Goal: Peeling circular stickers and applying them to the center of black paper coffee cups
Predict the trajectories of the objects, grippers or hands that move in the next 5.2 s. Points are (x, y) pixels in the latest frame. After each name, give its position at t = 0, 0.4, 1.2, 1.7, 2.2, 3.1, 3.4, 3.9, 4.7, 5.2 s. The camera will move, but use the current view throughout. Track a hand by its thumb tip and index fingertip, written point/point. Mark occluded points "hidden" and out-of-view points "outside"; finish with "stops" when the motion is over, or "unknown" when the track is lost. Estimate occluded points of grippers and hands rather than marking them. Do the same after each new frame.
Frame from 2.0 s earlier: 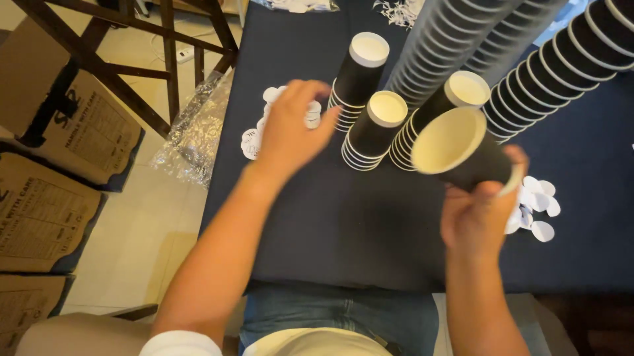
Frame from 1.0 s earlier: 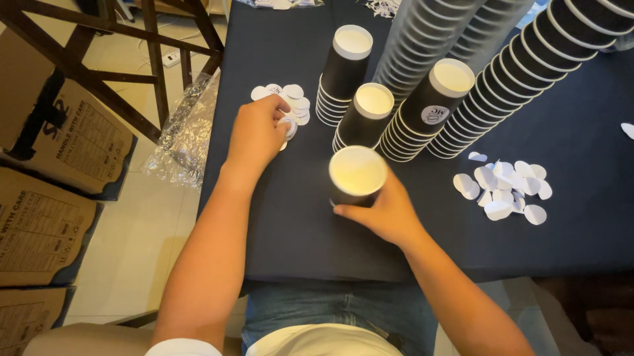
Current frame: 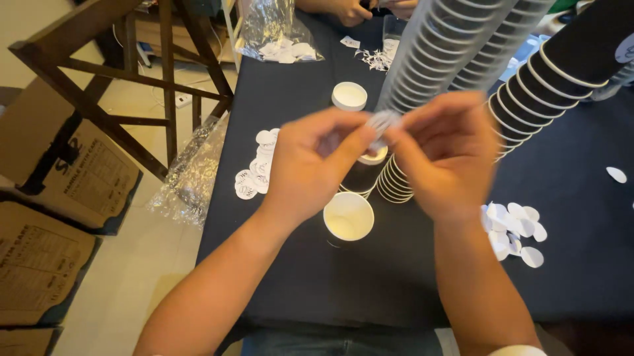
round white logo sticker: (382, 125) (431, 133) (432, 173) (427, 182) (426, 189) (427, 195) stops
left hand: (374, 133)/(379, 126) (418, 158)/(438, 127) (426, 185)/(428, 175) (432, 193)/(425, 187) (433, 198)/(422, 193) (432, 201)/(423, 197) stops
right hand: (384, 128)/(424, 119) (421, 134)/(445, 140) (431, 192)/(453, 178) (436, 200)/(441, 185) (434, 208)/(435, 191) (435, 212)/(435, 200) (436, 213)/(435, 200) (434, 213)/(438, 203) stops

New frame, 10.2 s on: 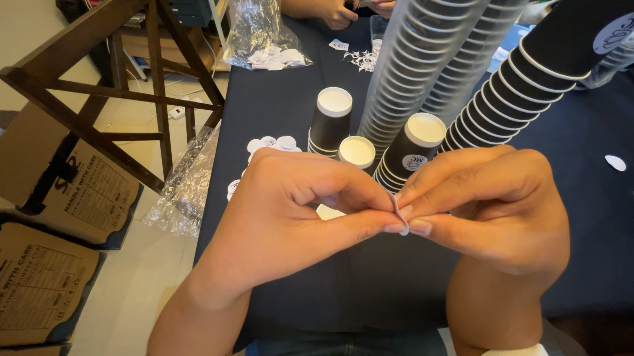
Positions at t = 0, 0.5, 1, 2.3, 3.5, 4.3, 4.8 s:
round white logo sticker: (400, 214) (401, 214) (402, 217) (397, 202) (393, 189) (388, 177) (397, 163)
left hand: (403, 223)/(394, 219) (403, 223)/(394, 219) (405, 226)/(396, 222) (400, 210)/(391, 213) (387, 196)/(388, 198) (378, 181)/(377, 178) (388, 172)/(375, 176)
right hand: (410, 226)/(409, 216) (411, 228)/(408, 217) (413, 230)/(410, 219) (406, 215)/(409, 207) (410, 188)/(414, 198) (393, 187)/(425, 162) (406, 168)/(467, 109)

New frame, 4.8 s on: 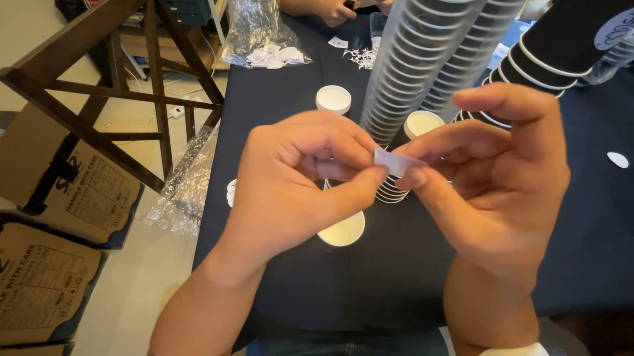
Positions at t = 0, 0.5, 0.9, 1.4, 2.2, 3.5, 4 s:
round white logo sticker: (396, 162) (411, 156) (417, 168) (408, 161) (401, 156) (384, 225) (370, 208)
left hand: (387, 171)/(373, 175) (405, 176)/(392, 155) (411, 193)/(401, 167) (404, 190)/(396, 165) (396, 175)/(393, 165) (363, 209)/(377, 208) (348, 259)/(345, 189)
right hand: (405, 167)/(467, 107) (410, 164)/(478, 102) (426, 180)/(496, 106) (418, 170)/(489, 103) (404, 170)/(473, 105) (385, 201)/(368, 166) (373, 206)/(367, 192)

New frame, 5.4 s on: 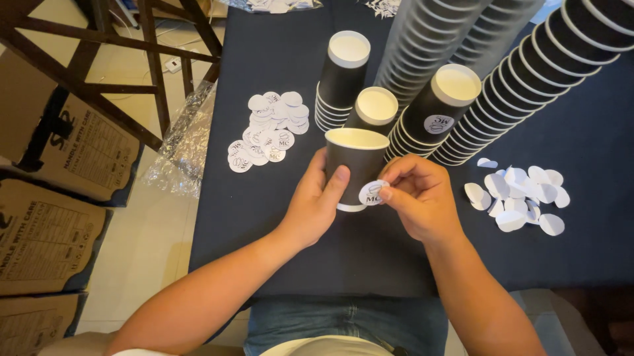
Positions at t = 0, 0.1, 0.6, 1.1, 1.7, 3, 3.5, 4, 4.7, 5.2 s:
black paper cup: (355, 168) (352, 168) (350, 169) (354, 169) (354, 167) (357, 173) (354, 174) (364, 183) (356, 179) (358, 180)
round white logo sticker: (373, 193) (370, 191) (368, 182) (366, 182) (364, 181) (365, 188) (362, 186) (370, 199) (360, 188) (362, 191)
white sticker backing paper: hidden hidden hidden hidden hidden (377, 186) (470, 183) (481, 193) stops
left hand: (339, 167)/(347, 150) (336, 165)/(351, 150) (343, 178)/(353, 151) (345, 178)/(356, 154) (357, 178)/(355, 152) (357, 179)/(360, 153) (352, 181)/(360, 153) (361, 190)/(369, 165) (350, 176)/(367, 156) (351, 181)/(366, 158)
right hand: (376, 190)/(386, 185) (373, 186)/(383, 178) (372, 177)/(383, 170) (371, 179)/(383, 172) (369, 177)/(380, 173) (383, 185)/(407, 164) (490, 187)/(479, 182) (351, 213)/(382, 150) (384, 184)/(373, 144) (376, 195)/(373, 150)

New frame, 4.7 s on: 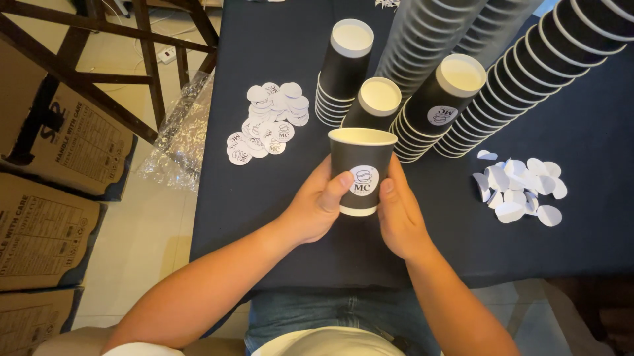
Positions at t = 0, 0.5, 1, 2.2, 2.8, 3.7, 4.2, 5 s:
black paper cup: (361, 171) (362, 172) (363, 172) (345, 176) (471, 67) (452, 89) stops
round white logo sticker: (363, 180) (364, 184) (366, 186) hidden (455, 97) (450, 112) stops
black paper cup: (375, 105) (375, 105) (375, 105) (375, 105) (375, 105) (364, 113) (378, 120) (389, 206)
left hand: (354, 168)/(370, 148) (355, 173)/(369, 150) (357, 176)/(369, 152) (388, 212)/(344, 136) (362, 175)/(337, 128) (362, 171)/(334, 124) (369, 181)/(340, 128) (297, 144)/(287, 121)
right hand: (388, 176)/(376, 136) (379, 188)/(376, 142) (380, 187)/(377, 140) (396, 167)/(369, 154) (460, 72)/(507, 12) (349, 127)/(373, 71) (353, 118)/(393, 74) (388, 232)/(418, 201)

